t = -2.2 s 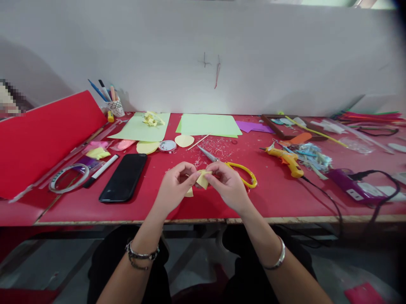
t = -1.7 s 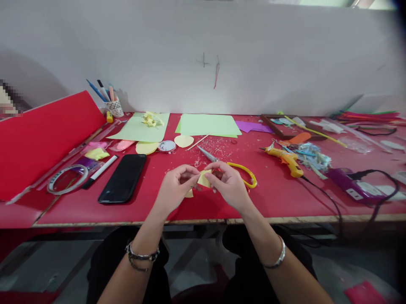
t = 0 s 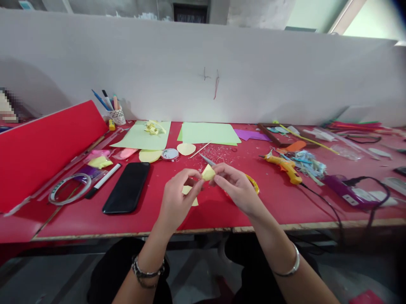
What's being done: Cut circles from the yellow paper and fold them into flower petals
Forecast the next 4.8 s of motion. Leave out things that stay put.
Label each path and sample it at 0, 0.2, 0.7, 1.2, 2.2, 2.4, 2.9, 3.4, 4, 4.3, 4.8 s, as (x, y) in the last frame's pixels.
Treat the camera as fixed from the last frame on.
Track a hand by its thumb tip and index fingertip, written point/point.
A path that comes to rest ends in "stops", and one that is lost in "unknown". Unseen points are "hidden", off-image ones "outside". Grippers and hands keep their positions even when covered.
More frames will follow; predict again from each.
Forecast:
yellow paper petal piece: (208, 173) (207, 173) (207, 179) (213, 184) (207, 188) (203, 185) (199, 185) (198, 194) (196, 187) (196, 185) (195, 179)
left hand: (203, 181)/(201, 182) (201, 181)/(199, 182) (204, 181)/(200, 184) (209, 184)/(206, 188) (202, 196)/(200, 193) (199, 193)/(198, 193) (194, 193)/(197, 193) (194, 184)/(205, 188) (197, 182)/(199, 179) (196, 180)/(197, 175) (198, 185)/(192, 179)
right hand: (212, 176)/(212, 177) (211, 176)/(211, 179) (211, 182)/(215, 185) (216, 187)/(220, 194) (212, 191)/(212, 197) (209, 189)/(209, 185) (202, 185)/(198, 182) (201, 190)/(202, 190) (197, 181)/(199, 182) (194, 177)/(196, 177) (195, 171)/(195, 172)

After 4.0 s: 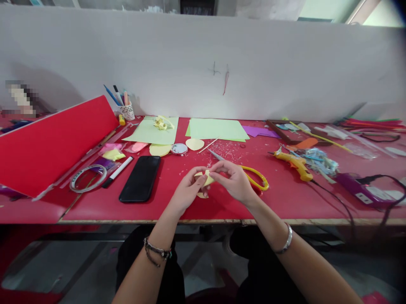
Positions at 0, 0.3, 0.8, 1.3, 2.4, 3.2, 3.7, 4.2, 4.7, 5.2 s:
yellow paper petal piece: (207, 179) (207, 177) (207, 171) (209, 172) (208, 168) (209, 178) (207, 177) (209, 179) (207, 172) (206, 171)
right hand: (209, 173)/(211, 174) (206, 169)/(207, 169) (206, 164)/(207, 165) (209, 164)/(210, 165) (211, 167)/(213, 171) (211, 172)/(213, 177) (211, 171)/(212, 176) (210, 172)/(213, 177) (209, 173)/(209, 177) (210, 175)/(208, 173)

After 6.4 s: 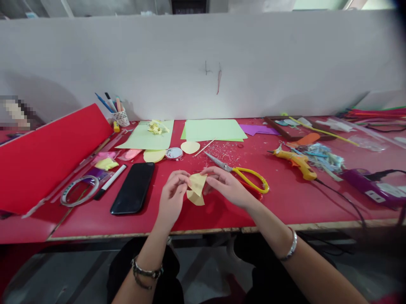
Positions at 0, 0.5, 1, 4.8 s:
yellow paper petal piece: (198, 183) (204, 191) (206, 193) (214, 194)
yellow hot glue gun: (296, 160) (296, 160) (296, 160) (294, 148)
left hand: (185, 182)/(188, 187) (195, 194)/(200, 193) (198, 195)/(200, 197) (206, 202)/(214, 199)
right hand: (203, 179)/(201, 177) (215, 191)/(213, 191) (256, 172)/(253, 169) (292, 159)/(291, 158)

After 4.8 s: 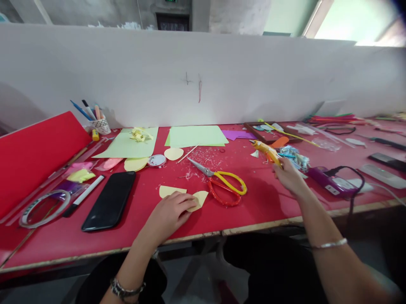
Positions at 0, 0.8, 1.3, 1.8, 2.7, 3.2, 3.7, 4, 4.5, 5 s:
yellow paper petal piece: (198, 200) (199, 200) (193, 205) (186, 205) stops
yellow hot glue gun: (268, 152) (235, 182) (234, 183) (218, 183) (214, 188) (214, 188) (215, 187) (215, 187) (216, 187) (219, 184)
left hand: (190, 210)/(198, 206) (190, 211)/(198, 206) (187, 212)/(191, 213) (175, 212)/(183, 211) (176, 216)/(184, 210) stops
right hand: (269, 162)/(268, 161) (238, 194)/(245, 183) (239, 197)/(243, 181) (224, 195)/(228, 180) (221, 199)/(221, 184) (222, 198)/(223, 185) (224, 198)/(224, 185) (224, 198)/(223, 185) (226, 196)/(223, 184) (229, 193)/(226, 184)

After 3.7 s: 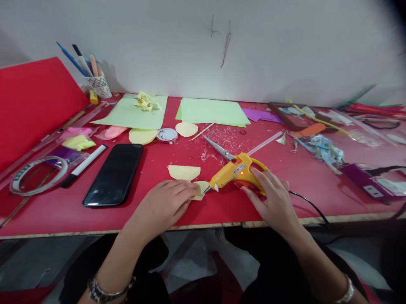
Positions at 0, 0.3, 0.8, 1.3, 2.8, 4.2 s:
yellow hot glue gun: (235, 172) (234, 172) (236, 172) (240, 169) (237, 172) (282, 146)
left hand: (190, 199)/(199, 192) (190, 201)/(198, 195) (190, 200)/(199, 194) (189, 199)/(198, 195) (189, 200)/(196, 195) (186, 192)/(194, 192)
right hand: (245, 185)/(247, 171) (245, 185)/(245, 171) (248, 183)/(246, 169) (253, 181)/(249, 170) (251, 183)/(247, 171) (280, 163)/(292, 154)

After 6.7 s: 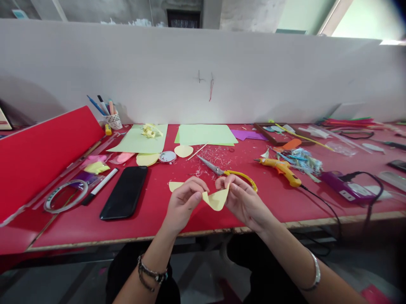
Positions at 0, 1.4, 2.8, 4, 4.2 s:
yellow paper petal piece: (216, 199) (213, 198) (214, 199) (217, 189) (216, 190)
left hand: (202, 192)/(203, 200) (209, 191)/(207, 194) (211, 193)/(212, 200) (216, 191)/(213, 193) (216, 191)/(213, 195)
right hand: (230, 183)/(228, 189) (218, 191)/(222, 193) (212, 190)/(219, 193) (221, 191)/(225, 186) (220, 192)/(224, 186)

